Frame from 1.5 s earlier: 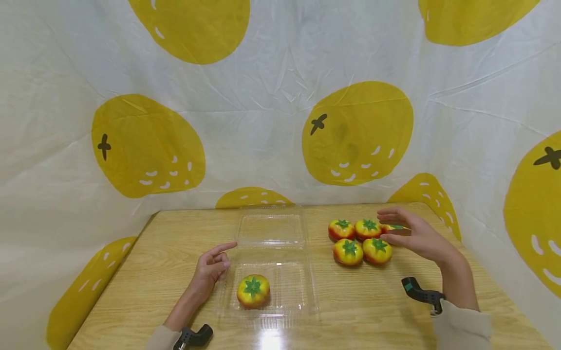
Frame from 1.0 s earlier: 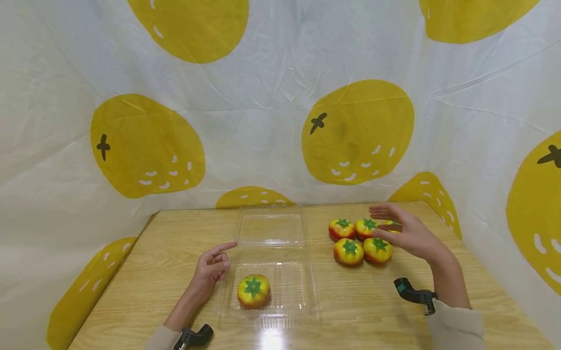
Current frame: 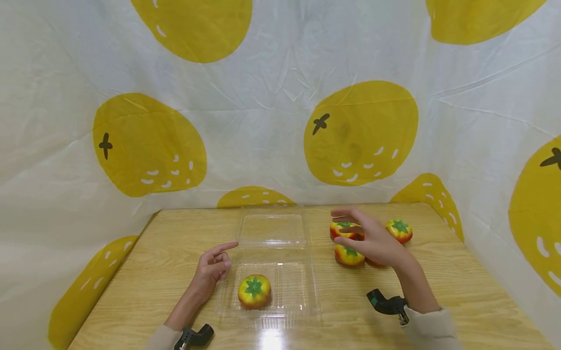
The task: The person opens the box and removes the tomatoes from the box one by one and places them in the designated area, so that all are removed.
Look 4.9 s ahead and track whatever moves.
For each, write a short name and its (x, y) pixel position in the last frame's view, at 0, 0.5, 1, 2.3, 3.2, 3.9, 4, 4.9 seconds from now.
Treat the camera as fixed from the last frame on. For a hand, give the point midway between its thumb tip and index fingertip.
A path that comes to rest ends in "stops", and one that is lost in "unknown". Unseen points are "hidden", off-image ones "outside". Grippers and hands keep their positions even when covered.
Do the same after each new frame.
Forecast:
right hand: (340, 228) (320, 237) (300, 249) (264, 272) (259, 286) (257, 290) (257, 290) (260, 282)

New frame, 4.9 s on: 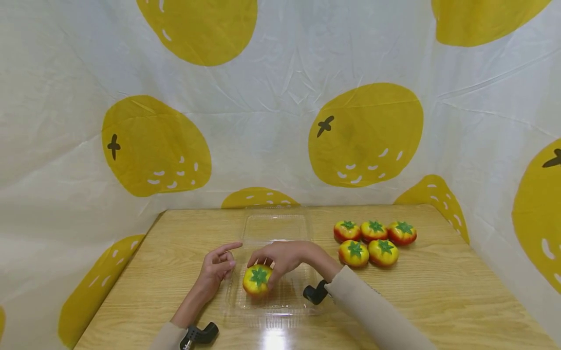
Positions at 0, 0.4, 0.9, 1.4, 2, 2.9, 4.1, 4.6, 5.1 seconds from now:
yellow and red tomato: (258, 280) (261, 274) (268, 265) (280, 261) (295, 255) (318, 246) (333, 239) (345, 234) (357, 231)
right hand: (264, 281) (265, 275) (272, 265) (283, 259) (300, 255) (325, 247) (342, 240) (355, 235) (366, 231)

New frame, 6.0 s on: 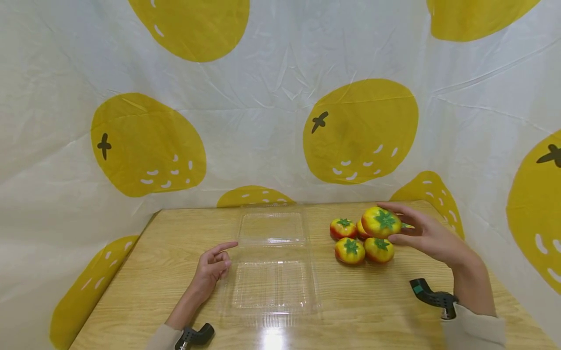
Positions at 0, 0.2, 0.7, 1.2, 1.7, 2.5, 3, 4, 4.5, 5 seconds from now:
yellow and red tomato: (381, 223) (389, 222) (405, 223) (416, 224) (420, 225) (418, 234) (416, 243) (414, 251) stops
right hand: (391, 222) (399, 221) (417, 222) (428, 223) (431, 224) (430, 233) (427, 241) (425, 248) stops

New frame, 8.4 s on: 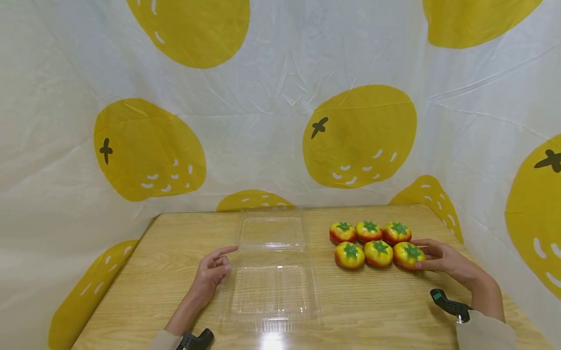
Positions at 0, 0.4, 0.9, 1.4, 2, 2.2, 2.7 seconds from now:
right hand: (420, 255) (420, 254) (420, 254) (422, 255) (434, 243) (433, 240) (426, 235)

